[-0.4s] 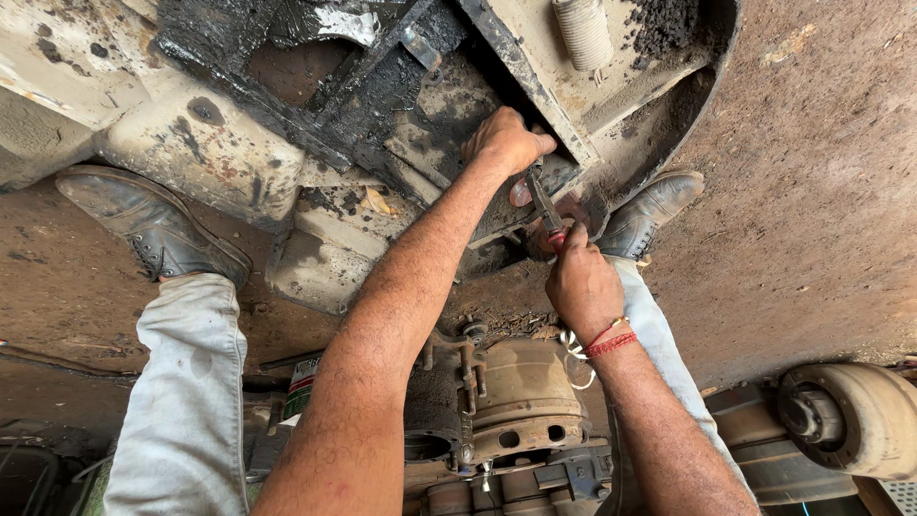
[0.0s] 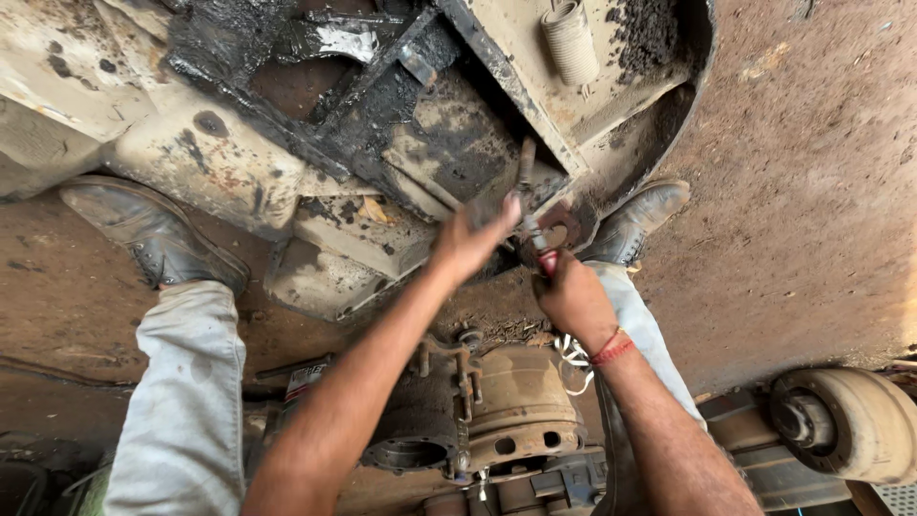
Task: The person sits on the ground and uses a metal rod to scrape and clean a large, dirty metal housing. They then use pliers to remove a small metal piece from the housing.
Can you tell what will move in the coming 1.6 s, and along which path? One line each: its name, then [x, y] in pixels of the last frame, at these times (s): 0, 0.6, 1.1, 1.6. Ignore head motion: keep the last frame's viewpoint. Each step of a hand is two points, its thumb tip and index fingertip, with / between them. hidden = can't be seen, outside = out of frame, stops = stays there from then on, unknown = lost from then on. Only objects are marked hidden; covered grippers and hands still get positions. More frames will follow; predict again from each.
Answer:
red-handled pliers: [539, 241] [467, 210] [436, 175] [439, 147]
thin dark coil spring: [526, 162] [490, 147] [471, 130] [475, 117]
left hand: [516, 206]/[494, 214] [488, 198]/[487, 205] [457, 170]/[452, 173] [458, 137]/[453, 142]
right hand: [536, 276]/[555, 268] [477, 260]/[488, 247] [443, 229]/[458, 220] [446, 201]/[457, 191]

